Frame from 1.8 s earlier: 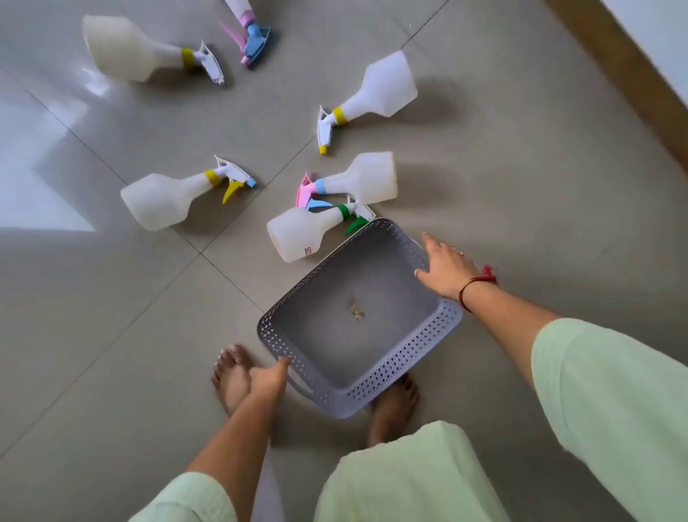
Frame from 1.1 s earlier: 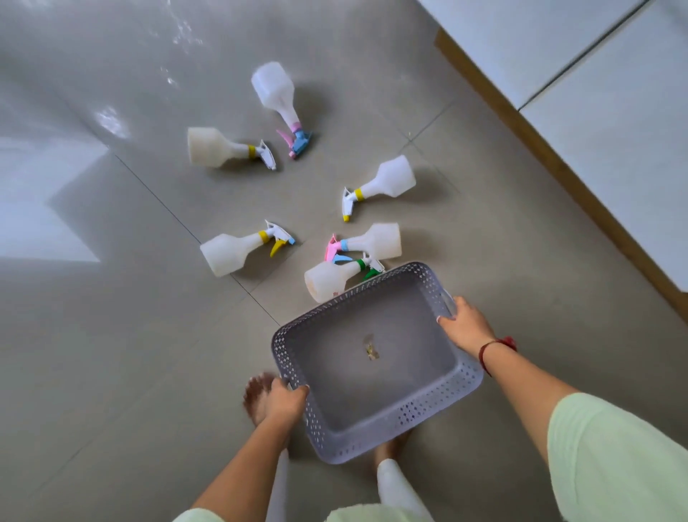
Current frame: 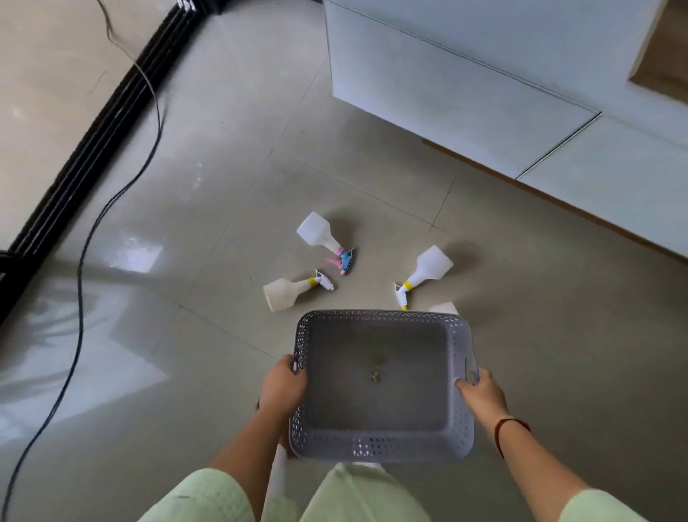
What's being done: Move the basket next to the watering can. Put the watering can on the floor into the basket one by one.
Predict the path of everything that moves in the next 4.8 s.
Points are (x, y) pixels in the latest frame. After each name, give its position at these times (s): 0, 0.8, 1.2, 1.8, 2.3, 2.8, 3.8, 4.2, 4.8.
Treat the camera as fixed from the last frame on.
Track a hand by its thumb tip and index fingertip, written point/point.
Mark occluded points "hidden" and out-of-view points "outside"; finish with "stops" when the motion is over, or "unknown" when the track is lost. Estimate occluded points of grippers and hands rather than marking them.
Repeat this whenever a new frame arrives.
gray perforated plastic basket: (382, 384) (281, 343) (217, 317) (219, 307) (225, 299) stops
cream spray bottle with all-white sprayer and yellow collar: (290, 292) (290, 292) (290, 292) (290, 292) (290, 292) (296, 287) (263, 304) (205, 306) (206, 326)
left hand: (303, 370)/(300, 366) (191, 346)/(196, 352) (155, 373)/(163, 376) (195, 360)/(193, 359) (200, 347)/(184, 355) (297, 305)/(293, 276) (267, 300)/(253, 296) (199, 324)/(189, 317) (204, 329)/(205, 341)
right hand: (457, 380)/(468, 372) (336, 311)/(339, 311) (235, 254)/(234, 247) (223, 254)/(220, 254) (240, 250)/(244, 238) (313, 285)/(315, 274) (256, 271)/(259, 271) (201, 318)/(195, 312) (199, 327)/(202, 310)

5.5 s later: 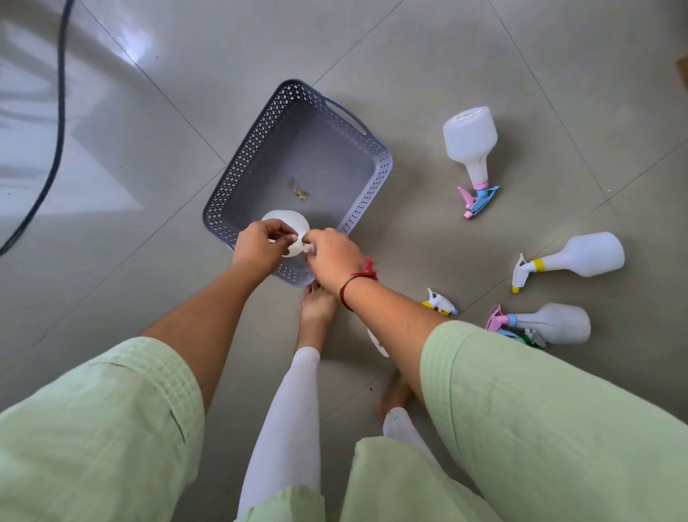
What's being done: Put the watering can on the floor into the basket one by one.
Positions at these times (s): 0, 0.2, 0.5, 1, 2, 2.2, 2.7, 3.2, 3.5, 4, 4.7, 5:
cream spray bottle with all-white sprayer and yellow collar: (285, 231) (285, 228) (286, 228) (292, 245) (294, 249) stops
spray bottle with yellow trigger and blue nozzle tip: (403, 326) (403, 326) (403, 326) (403, 326) (403, 326) (403, 326) (410, 318) (399, 316) (424, 282) (367, 194) (235, 209) (251, 219)
left hand: (291, 238)/(295, 239) (289, 231)/(300, 228) (274, 225)/(285, 240) (262, 221)/(285, 240) (321, 266)/(288, 260) (346, 293)/(342, 276) (433, 329)/(418, 307) (440, 314)/(425, 300) (472, 276)/(461, 261) (385, 158)/(370, 96) (212, 204)/(192, 204) (232, 219)/(208, 221)
right hand: (310, 248)/(304, 240) (300, 241)/(300, 232) (276, 230)/(276, 229) (283, 257)/(300, 231) (417, 316)/(420, 312) (423, 308)/(425, 305) (447, 327)/(456, 324) (460, 316)/(464, 316) (490, 264)/(479, 266) (368, 149)/(373, 137) (337, 178)/(348, 162) (368, 200)/(376, 184)

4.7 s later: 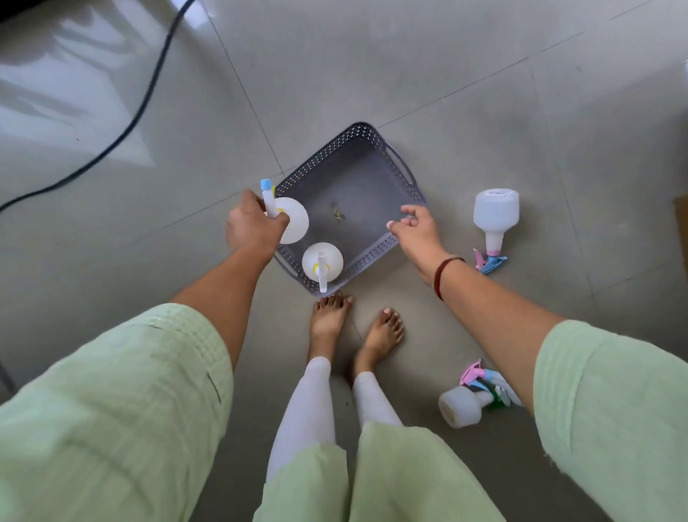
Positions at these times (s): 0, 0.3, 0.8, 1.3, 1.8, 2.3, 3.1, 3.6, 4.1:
spray bottle with yellow trigger and blue nozzle tip: (286, 217) (293, 227) stops
spray bottle with green collar and trigger: (466, 405) (466, 405) (466, 405) (466, 405) (466, 405) (466, 405) (460, 415) (478, 373) (444, 299)
left hand: (280, 214)/(261, 208) (287, 228)/(264, 223) (297, 226)/(266, 242) (309, 241)/(289, 222) (461, 321)/(455, 299) (474, 355)/(469, 349) (455, 372)/(451, 368) (548, 362)/(535, 333) (478, 278)/(466, 272)
right hand: (388, 222)/(398, 209) (404, 245)/(413, 232) (385, 256)/(399, 246) (408, 276)/(422, 267) (485, 356)/(492, 353) (512, 420)/(515, 419) (477, 405)/(482, 418) (499, 364)/(511, 364) (442, 301)/(473, 266)

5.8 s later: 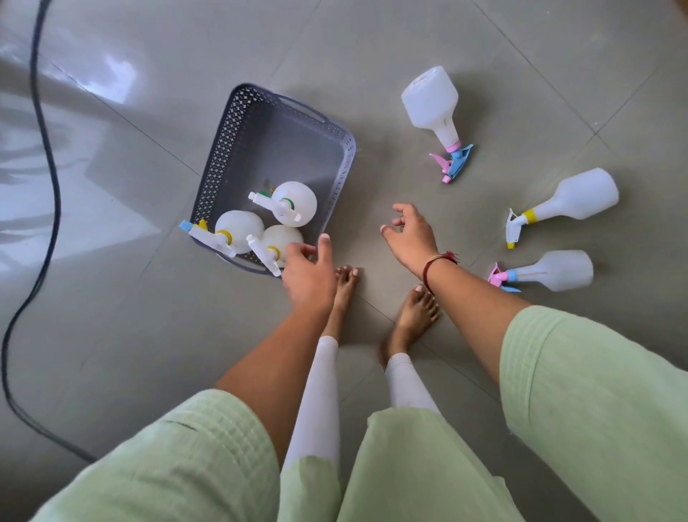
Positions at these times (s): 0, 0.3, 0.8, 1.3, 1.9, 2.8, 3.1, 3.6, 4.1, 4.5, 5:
spray bottle with pink head and blue trigger: (554, 271) (554, 271) (554, 271) (554, 271) (550, 262) (288, 125) (239, 147) (242, 179) (249, 181) stops
left hand: (323, 228)/(319, 248) (384, 257)/(383, 265) (457, 246)/(448, 247) (447, 243)/(443, 244) (453, 265)/(447, 263) (271, 149)/(279, 147) (168, 152)/(179, 151) (171, 182)/(184, 177) (194, 189)/(205, 187) (355, 174)/(359, 175) (515, 205)/(507, 197)
right hand: (382, 225)/(393, 206) (436, 240)/(449, 226) (540, 285)/(546, 286) (476, 293)/(508, 269) (524, 289)/(536, 267) (299, 158)/(288, 124) (234, 152)/(233, 130) (213, 168)/(229, 160) (219, 172)/(248, 139) (404, 174)/(427, 154) (569, 225)/(598, 207)

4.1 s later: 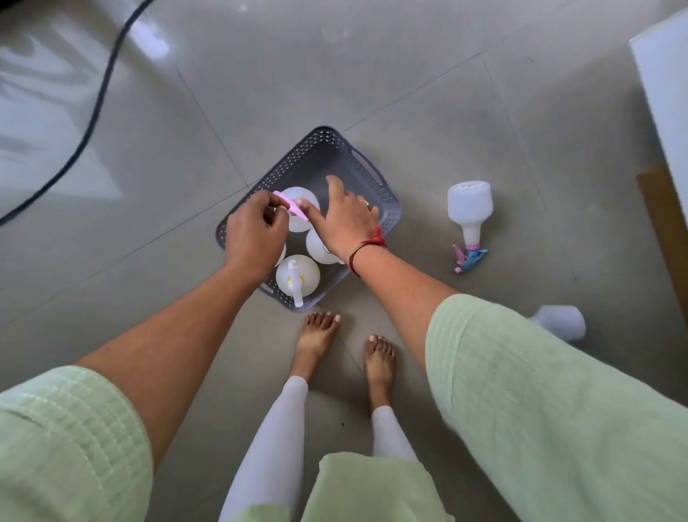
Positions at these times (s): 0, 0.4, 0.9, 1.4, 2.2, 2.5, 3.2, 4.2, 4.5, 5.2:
white spray bottle with yellow collar and yellow nozzle tip: (559, 322) (559, 322) (559, 322) (559, 322) (560, 295) (498, 263) (413, 228) (367, 209) (357, 209) (357, 209)
left hand: (278, 207)/(286, 209) (424, 250)/(424, 252) (532, 321)/(525, 311) (502, 327)/(495, 310) (513, 319)/(508, 303) (516, 296)/(526, 258) (420, 237)/(408, 229) (395, 214)/(399, 233) (424, 243)/(384, 258) (431, 272)/(425, 259)
right hand: (302, 200)/(331, 180) (450, 262)/(469, 251) (560, 350)/(581, 343) (496, 349)/(517, 319) (528, 332)/(533, 318) (524, 302)/(522, 274) (441, 232)/(418, 196) (442, 243)/(437, 216) (457, 245)/(458, 224) (474, 263)/(463, 245)

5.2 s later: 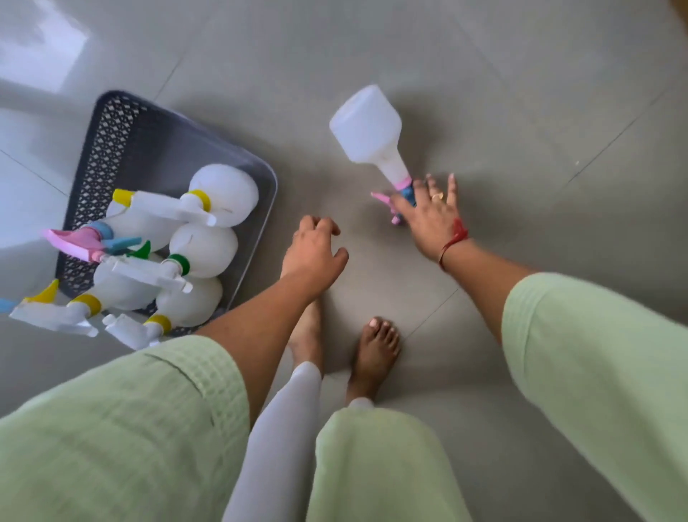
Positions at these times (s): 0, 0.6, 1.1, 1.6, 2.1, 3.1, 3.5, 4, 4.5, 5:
spray bottle with green collar and trigger: (197, 252) (197, 252) (197, 252) (197, 252) (197, 252) (197, 252) (173, 255) (80, 296) stops
spray bottle with pink head and blue trigger: (131, 227) (131, 227) (131, 227) (131, 227) (131, 227) (131, 227) (131, 227) (131, 227) (113, 224) (38, 244)
white spray bottle with yellow collar and yellow nozzle tip: (215, 197) (215, 197) (215, 197) (215, 197) (215, 197) (215, 197) (192, 206) (143, 221) stops
spray bottle with blue head and pink trigger: (373, 136) (407, 129) (200, 57) (55, 154) (93, 160) (92, 162) (92, 162) (92, 162) (98, 170) (51, 180)
left hand: (341, 249)/(334, 232) (336, 268)/(330, 254) (172, 151)/(166, 127) outside (37, 245)/(30, 230) (51, 259)/(73, 282) (169, 258)/(175, 280) (60, 238)/(67, 297) (73, 229)/(64, 241) outside/(2, 255)
right hand: (409, 212)/(390, 190) (402, 201)/(383, 183) (179, 85)/(193, 55) (5, 133)/(29, 108) (70, 147)/(89, 130) (89, 195)/(164, 166) (156, 209)/(196, 200) (52, 189)/(157, 180) (85, 146)/(103, 134) outside/(76, 142)

